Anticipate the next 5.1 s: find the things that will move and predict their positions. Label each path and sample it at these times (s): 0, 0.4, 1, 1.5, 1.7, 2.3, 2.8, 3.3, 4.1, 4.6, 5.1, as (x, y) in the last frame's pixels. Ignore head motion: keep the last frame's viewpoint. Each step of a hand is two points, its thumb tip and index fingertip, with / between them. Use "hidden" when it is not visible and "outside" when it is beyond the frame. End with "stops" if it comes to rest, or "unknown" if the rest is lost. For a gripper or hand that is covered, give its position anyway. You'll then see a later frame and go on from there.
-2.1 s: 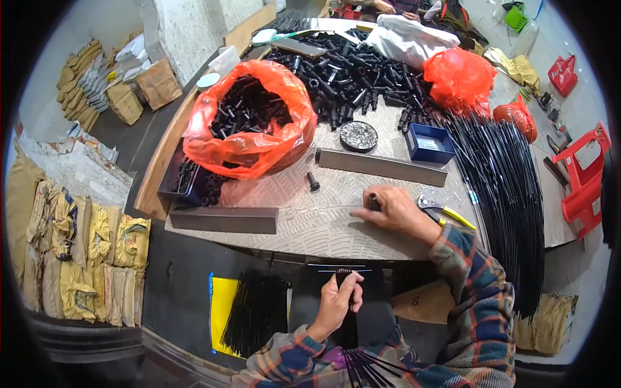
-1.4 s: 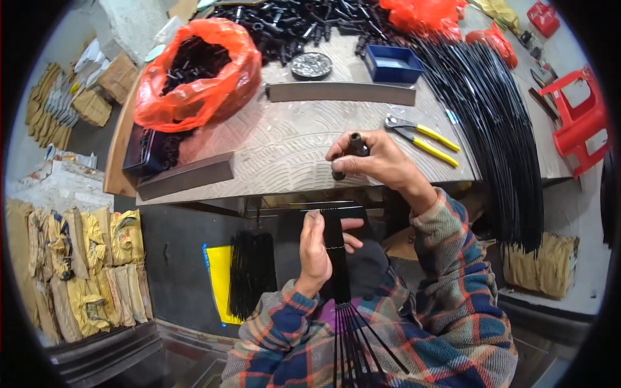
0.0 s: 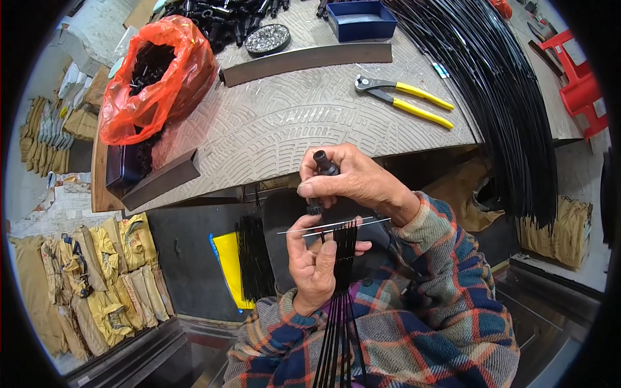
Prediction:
bundle of black umbrella ribs threaded on wire: (343, 276) (340, 274) (330, 272) (332, 268) (332, 268) (332, 272) (330, 271) (327, 280) stops
long black plastic umbrella runner: (326, 164) (326, 173) (379, 201) (375, 209) (374, 211) (363, 205) (339, 212) (349, 228) (334, 238) stops
short black plastic umbrella notch: (313, 205) (306, 203) (296, 201) hidden hidden hidden hidden (286, 209) (281, 216) (274, 220) (274, 224)
left hand: (330, 241)/(314, 213) (326, 232)/(315, 218) (311, 226)/(299, 207) (305, 225)/(292, 207) (304, 222)/(294, 207) (298, 221)/(294, 205) (301, 229)/(288, 212) (296, 230)/(283, 221) (287, 236)/(282, 222) (284, 241)/(276, 229) (279, 244)/(279, 225)
right hand: (302, 192)/(309, 189) (303, 207)/(309, 194) (356, 191)/(346, 186) (353, 194)/(342, 217) (352, 195)/(330, 186) (332, 200)/(318, 191) (309, 228)/(309, 225) (308, 237)/(305, 227) (302, 243)/(303, 231) (298, 253)/(297, 235) (299, 253)/(294, 239)

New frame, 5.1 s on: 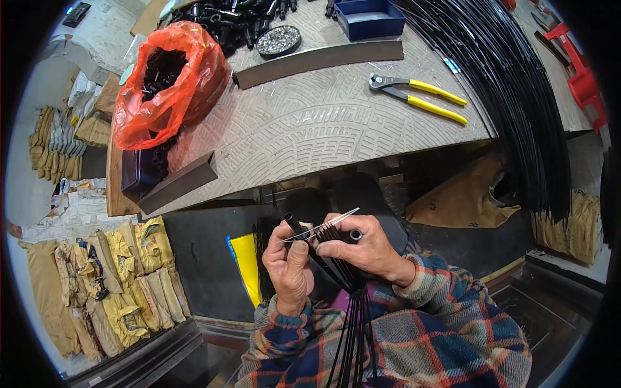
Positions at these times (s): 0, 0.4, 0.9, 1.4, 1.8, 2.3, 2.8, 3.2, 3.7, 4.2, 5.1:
long black plastic umbrella runner: (355, 236) (355, 236) (350, 235) (334, 173) (322, 182) (320, 180) (316, 185) (312, 189) (306, 192) (302, 195) (276, 207)
short black plastic umbrella notch: (294, 224) (292, 226) (298, 221) (339, 208) hidden hidden hidden hidden hidden hidden hidden
left hand: (300, 243)/(299, 224) (296, 243)/(294, 227) (308, 245)/(306, 221) (335, 231)/(335, 211) (335, 230)/(335, 210) (332, 226)/(327, 201) (334, 226)/(327, 200) (329, 226)/(323, 203) (323, 228)/(319, 205) (316, 237)/(308, 214) (291, 244)/(300, 216)
right hand: (319, 252)/(314, 238) (317, 251)/(316, 236) (319, 249)/(317, 238) (319, 183)/(311, 172) (317, 193)/(306, 164) (315, 193)/(306, 164) (324, 195)/(296, 158) (321, 199)/(292, 166) (318, 208)/(291, 157) (329, 232)/(339, 185) (320, 238)/(317, 234)

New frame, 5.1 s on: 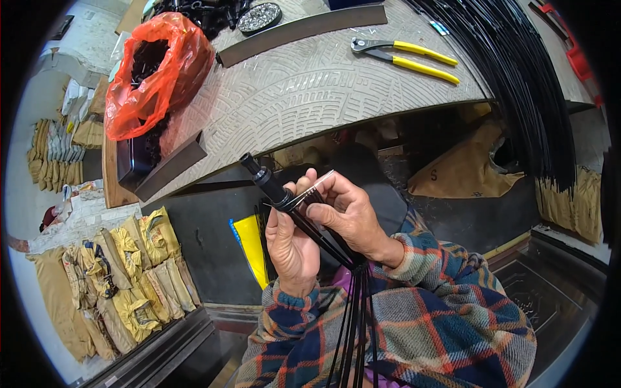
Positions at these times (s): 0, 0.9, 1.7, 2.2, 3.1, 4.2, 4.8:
bundle of black umbrella ribs threaded on wire: (344, 255) (342, 255) (348, 257) (265, 217) (227, 255) (229, 267) (228, 269)
long black plastic umbrella runner: (262, 177) (252, 186) (258, 188) (269, 178) (215, 228) (214, 241) (215, 239)
left hand: (280, 214)/(288, 185) (273, 220)/(280, 191) (277, 219)/(287, 188) (305, 229)/(258, 192) (233, 248)/(228, 227) (238, 255)/(232, 238) (239, 257)/(236, 237)
right hand: (308, 206)/(306, 203) (301, 220)/(297, 211) (303, 219)/(296, 220) (293, 220)/(303, 211) (259, 242)/(260, 232) (255, 248)/(261, 235) (265, 255)/(265, 236)

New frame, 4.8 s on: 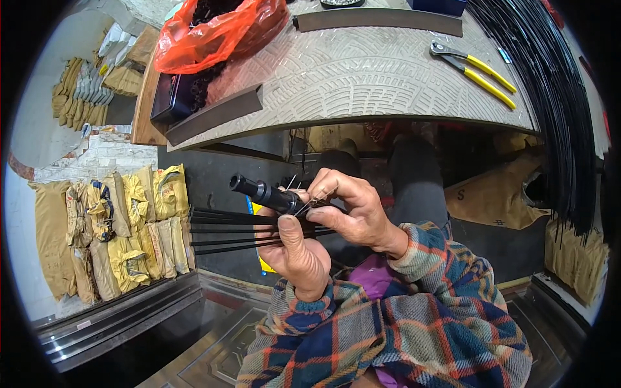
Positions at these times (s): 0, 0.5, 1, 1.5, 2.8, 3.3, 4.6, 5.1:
bundle of black umbrella ribs threaded on wire: (264, 229) (256, 230) (249, 240) (248, 231) (258, 232) (258, 233) (271, 246) (312, 184)
long black plastic umbrella runner: (260, 192) (252, 195) (246, 201) (244, 200) (252, 208) (252, 213) (288, 224) (337, 177)
left hand: (284, 217)/(282, 197) (277, 221)/(274, 194) (274, 228)/(267, 196) (267, 223)/(267, 199) (274, 233)/(286, 200) (278, 236)/(286, 205) (332, 227)/(319, 209) (364, 187)/(356, 179)
right hand: (307, 224)/(314, 203) (301, 218)/(294, 190) (290, 230)/(291, 194) (299, 221)/(299, 208) (304, 228)/(306, 217) (305, 230)/(308, 216) (322, 226)/(332, 210) (469, 80)/(483, 74)

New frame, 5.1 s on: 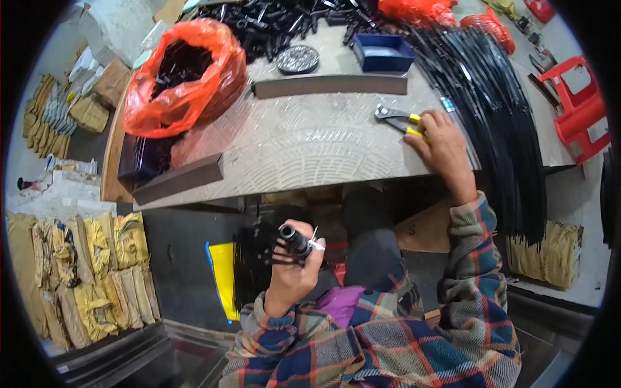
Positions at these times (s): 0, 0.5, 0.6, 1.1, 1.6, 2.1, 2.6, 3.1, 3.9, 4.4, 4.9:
bundle of black umbrella ribs threaded on wire: (274, 247) (287, 268) (295, 272) (303, 278) (309, 330) (303, 326) (303, 318) (311, 307) (270, 303) (243, 309) (241, 312)
long black plastic umbrella runner: (295, 240) (304, 260) (310, 264) (315, 270) (328, 319) (319, 315) (321, 304) (324, 291) (285, 288) (259, 296) (261, 296)
yellow-handled end-cutting pliers: (409, 123) (360, 224) (361, 235) (365, 259) (388, 309) (391, 304) (383, 293) (376, 274) (358, 262) (345, 254) (345, 274)
left hand: (319, 245)/(312, 240) (325, 259)/(313, 254) (329, 265)/(316, 259) (330, 272)/(319, 264) (347, 333)/(360, 291) (343, 335)/(357, 292) (353, 320)/(357, 281) (353, 309)/(341, 266) (316, 285)/(291, 230) (303, 281)/(266, 234) (314, 300)/(287, 239)
right hand: (412, 136)/(426, 127) (378, 216)/(358, 198) (376, 216)/(362, 205) (380, 236)/(370, 239) (414, 326)/(382, 300) (415, 320)/(376, 302) (414, 308)/(384, 276) (404, 274)/(390, 264) (368, 269)/(364, 258) (345, 248)/(311, 250) (374, 283)/(358, 270)

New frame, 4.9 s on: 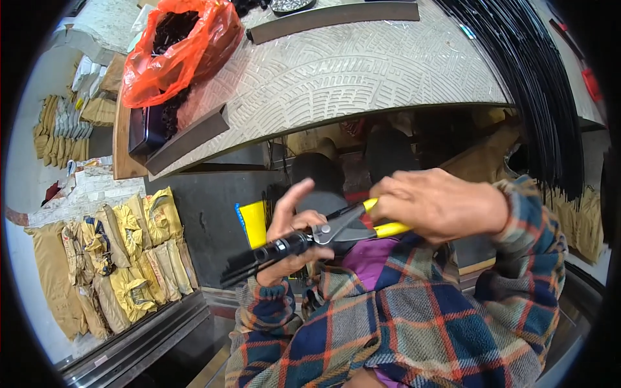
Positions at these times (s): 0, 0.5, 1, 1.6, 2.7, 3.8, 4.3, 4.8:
bundle of black umbrella ribs threaded on wire: (254, 269) (273, 276) (269, 256) (274, 207) (248, 233) (276, 212) (289, 221) (301, 227)
long black plastic umbrella runner: (276, 250) (302, 260) (290, 237) (307, 201) (269, 209) (297, 198) (316, 204) (326, 213)
yellow-handled end-cutting pliers: (367, 220) (387, 244) (367, 204) (386, 226) (358, 212) outside (348, 185) (364, 199)
left hand: (336, 253)/(303, 183) (338, 269)/(342, 217) (335, 250)/(325, 202) (272, 229)/(340, 196) (262, 230)/(311, 198) (287, 210)/(317, 181) (301, 212)/(325, 194) (314, 222)/(335, 202)
right hand: (404, 232)/(384, 216) (415, 252)/(385, 222) (404, 200)/(381, 187) (411, 239)/(413, 249) (381, 225)/(348, 188) outside (336, 213)/(333, 201) (347, 234)/(349, 219)

